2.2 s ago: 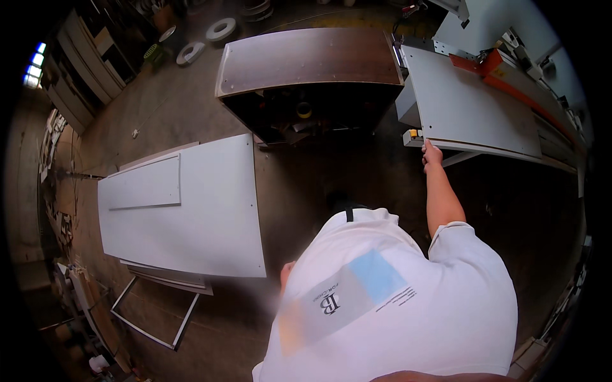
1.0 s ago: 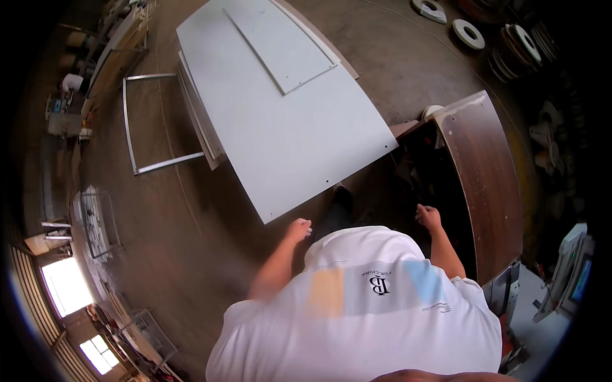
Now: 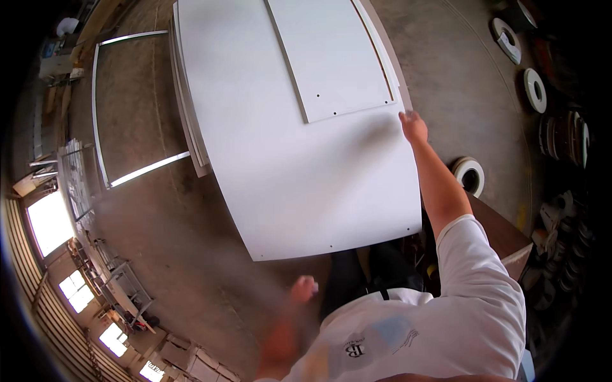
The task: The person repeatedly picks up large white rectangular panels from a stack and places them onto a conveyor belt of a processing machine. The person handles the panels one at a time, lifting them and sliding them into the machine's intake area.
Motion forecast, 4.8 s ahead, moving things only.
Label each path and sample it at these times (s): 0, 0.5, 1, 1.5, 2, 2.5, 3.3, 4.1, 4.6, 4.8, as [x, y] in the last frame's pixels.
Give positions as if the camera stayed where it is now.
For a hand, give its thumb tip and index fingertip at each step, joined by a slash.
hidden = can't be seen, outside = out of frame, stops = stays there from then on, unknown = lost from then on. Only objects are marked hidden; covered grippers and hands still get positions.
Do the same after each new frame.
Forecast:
narrow white grooved panel: [330, 48] [339, 38] [314, 27] [285, 138] [401, 337] [466, 370] [460, 327] outside stops
left hand: [312, 279]/[313, 281] [330, 301]/[330, 305] [328, 293]/[327, 294] [258, 243]/[276, 244] [349, 295]/[356, 277] [423, 294]/[421, 296] [407, 213]/[400, 206] [412, 336]/[407, 330] [428, 313]/[419, 309] [427, 320]/[420, 315]
right hand: [401, 114]/[408, 116] [400, 92]/[402, 101] [394, 98]/[394, 117] [389, 206]/[382, 220] [437, 291]/[427, 288] [456, 340]/[451, 335] [421, 348]/[413, 348] [398, 377]/[394, 375] [401, 366]/[394, 363] [400, 367]/[394, 365]

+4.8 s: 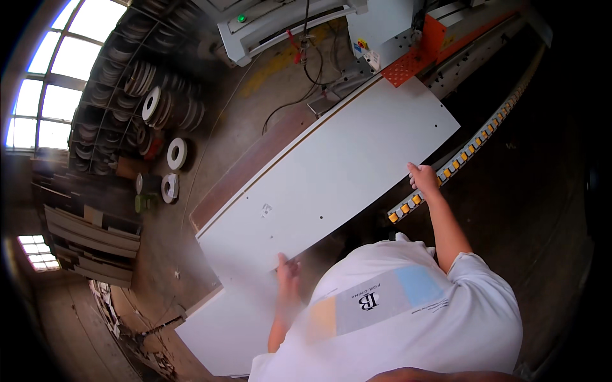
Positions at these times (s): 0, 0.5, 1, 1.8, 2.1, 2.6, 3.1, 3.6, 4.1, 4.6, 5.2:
narrow white grooved panel: [328, 170] [360, 147] [379, 142] [411, 121] [417, 116] [439, 117] [449, 98] [483, 103] [483, 103] hidden hidden
left hand: [279, 254]/[288, 253] [306, 234]/[314, 236] [330, 225]/[341, 231] [323, 225]/[331, 231] [350, 217]/[356, 223] [325, 277]/[325, 280] [343, 274]/[344, 273] [341, 306]/[343, 306] [360, 324]/[363, 322] [372, 325]/[375, 322] [347, 334]/[351, 330]
right hand: [410, 164]/[412, 177] [438, 139]/[440, 152] [424, 150]/[427, 164] [428, 146]/[429, 158] [438, 133]/[438, 147] [387, 180]/[393, 190] [416, 151]/[417, 163] [384, 195]/[387, 194] [344, 344]/[334, 350] [310, 336]/[305, 336] [306, 280]/[309, 275]

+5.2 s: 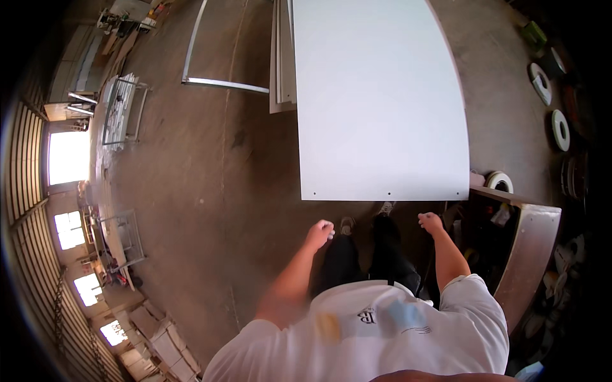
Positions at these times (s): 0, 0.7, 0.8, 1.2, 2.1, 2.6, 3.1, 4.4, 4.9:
long wide white panel: [373, 86] [370, 112] [369, 112] [359, 107] [353, 193] [339, 269] [384, 322] [467, 293] [465, 288]
left hand: [331, 225]/[331, 227] [298, 169]/[302, 174] [292, 170]/[297, 175] [274, 178]/[278, 185] [258, 249]/[263, 251] [248, 288]/[261, 286] [281, 347]/[302, 336] [353, 158]/[363, 164] [356, 150]/[361, 160]
right hand: [419, 214]/[420, 219] [433, 189]/[429, 193] [430, 191]/[426, 196] [415, 208]/[410, 211] [391, 292]/[392, 290] [389, 336]/[389, 333] [409, 377]/[411, 367] outside outside

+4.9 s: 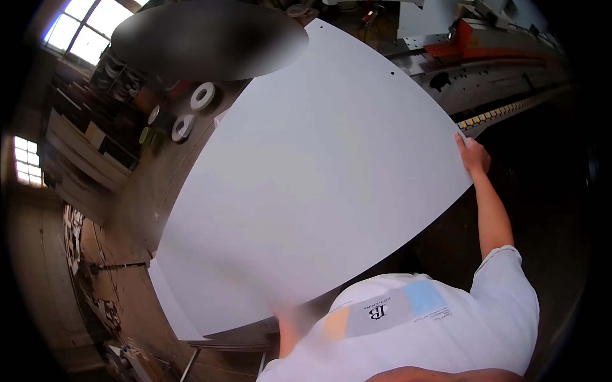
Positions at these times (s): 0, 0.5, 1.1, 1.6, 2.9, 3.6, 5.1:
long wide white panel: [306, 181] [342, 189] [405, 172] [422, 152] [429, 160] [385, 181] [407, 167]
left hand: [269, 300]/[278, 292] [264, 319]/[273, 311] [292, 309]/[296, 303] [293, 291]/[304, 286] [386, 265]/[399, 260] [291, 283]/[301, 284] [379, 264]/[384, 274]
right hand: [458, 136]/[468, 146] [478, 188]/[482, 199] [503, 188]/[507, 195] [509, 178]/[513, 186] [499, 206]/[490, 207] [417, 238]/[408, 244] [470, 208]/[459, 212]

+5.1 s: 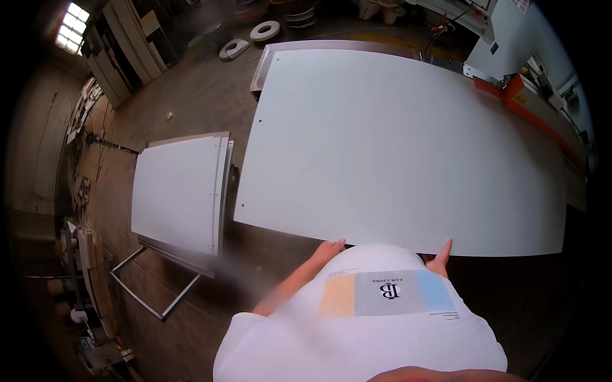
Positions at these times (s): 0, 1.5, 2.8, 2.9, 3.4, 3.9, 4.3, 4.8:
long wide white panel: [411, 153] [465, 171] [513, 186] stops
left hand: [342, 238]/[342, 251] [294, 229]/[291, 237] [317, 258]/[315, 264] [312, 259]/[311, 265] [295, 259]/[297, 265] [272, 262]/[277, 267] [264, 250]/[269, 254] [234, 250]/[239, 253]
right hand: [450, 239]/[439, 239] [394, 233]/[381, 238] [436, 239]/[422, 243] [424, 238]/[412, 243] [386, 218]/[386, 227] [351, 193]/[358, 199] [300, 164]/[306, 167] [280, 163]/[287, 166]

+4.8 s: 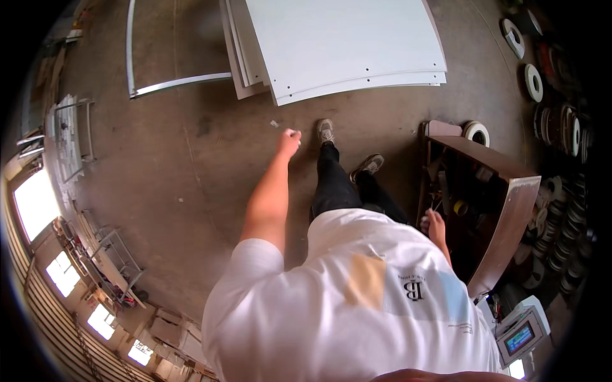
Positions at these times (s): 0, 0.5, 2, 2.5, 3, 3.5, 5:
shorter wide white panel: [344, 33] [325, 31] [386, 22] [482, 118] [496, 189] [494, 219] [436, 307]
left hand: [300, 132]/[297, 136] [292, 92]/[273, 93] [326, 138]/[337, 144] [359, 139]/[363, 147] [324, 108]/[333, 111] [328, 109]/[336, 113] [422, 197]/[421, 198]
right hand: [430, 209]/[427, 214] [406, 219]/[403, 223] [380, 133]/[374, 133] [449, 190]/[443, 186] [443, 274]/[434, 276] [422, 281]/[410, 285] [355, 317]/[348, 308]

